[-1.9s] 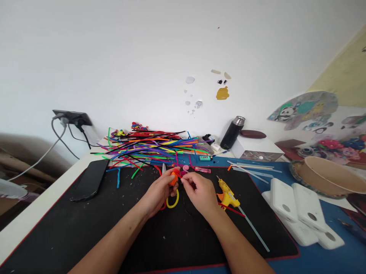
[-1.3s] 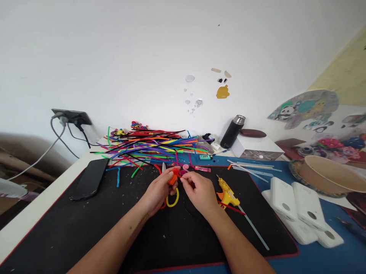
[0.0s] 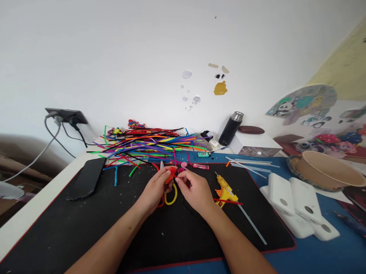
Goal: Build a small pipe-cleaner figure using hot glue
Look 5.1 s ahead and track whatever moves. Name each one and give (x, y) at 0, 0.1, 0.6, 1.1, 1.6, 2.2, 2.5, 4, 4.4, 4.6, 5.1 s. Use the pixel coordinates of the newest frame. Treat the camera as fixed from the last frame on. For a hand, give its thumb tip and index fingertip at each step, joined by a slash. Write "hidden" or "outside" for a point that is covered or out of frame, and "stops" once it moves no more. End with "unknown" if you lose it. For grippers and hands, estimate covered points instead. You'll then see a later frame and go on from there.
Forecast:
orange and red pipe-cleaner figure: (171, 174) (171, 174) (173, 175) (172, 177) (173, 179) (172, 183) (172, 184) (175, 181) stops
left hand: (173, 169)/(177, 168) (174, 169)/(177, 169) (176, 171)/(179, 171) (176, 171)/(178, 171) (176, 175)/(175, 175) (174, 179)/(175, 180) (174, 180)/(174, 182) (176, 176)/(174, 177) stops
right hand: (178, 178)/(177, 180) (178, 178)/(177, 180) (178, 177)/(178, 175) (177, 178)/(177, 173) (176, 178)/(176, 175) (173, 182)/(175, 177) (172, 185)/(175, 179) (178, 178)/(176, 175) (177, 179)/(176, 175) stops

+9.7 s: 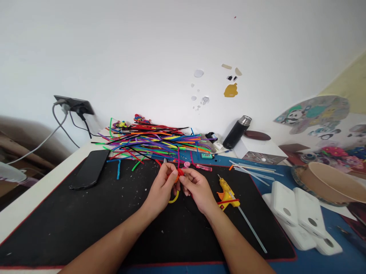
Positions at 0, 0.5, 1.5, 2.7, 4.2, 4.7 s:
right hand: (180, 176)/(178, 173) (178, 176)/(177, 175) (177, 177)/(179, 177) (180, 175)/(176, 176) (183, 172)/(183, 176) (183, 172)/(185, 179)

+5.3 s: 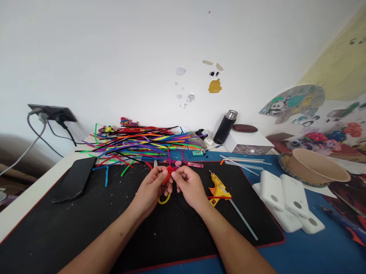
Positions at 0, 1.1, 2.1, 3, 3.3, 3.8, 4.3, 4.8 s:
left hand: (171, 170)/(169, 173) (172, 172)/(171, 176) (169, 172)/(170, 177) (177, 176)/(175, 173) (173, 172)/(173, 170) (172, 172)/(172, 173) (172, 174)/(172, 173) (174, 175)/(174, 178)

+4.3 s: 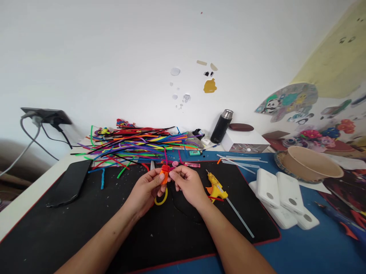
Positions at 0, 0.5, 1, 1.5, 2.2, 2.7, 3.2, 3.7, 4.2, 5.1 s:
left hand: (168, 175)/(168, 174) (169, 176)/(170, 179) (169, 175)/(179, 174) (170, 174)/(171, 166) (169, 177)/(166, 165) (167, 175)/(164, 164) (168, 175)/(165, 165) (169, 175)/(166, 167) (168, 175)/(168, 167) (169, 176)/(175, 168)

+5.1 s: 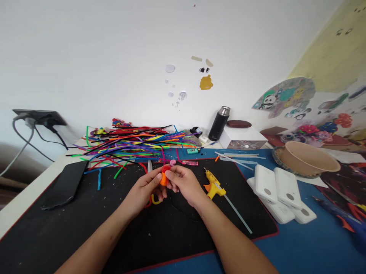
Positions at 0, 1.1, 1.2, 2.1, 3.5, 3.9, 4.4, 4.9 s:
orange and red pipe-cleaner figure: (164, 177) (159, 170) (159, 170) (161, 173) (163, 175) (163, 178) (165, 175) (162, 174)
left hand: (166, 174)/(172, 167) (165, 173)/(163, 162) (165, 174)/(163, 162) (163, 175)/(164, 163) (163, 177)/(169, 164) (163, 177)/(171, 164) (170, 181)/(169, 165) (168, 178)/(166, 167)

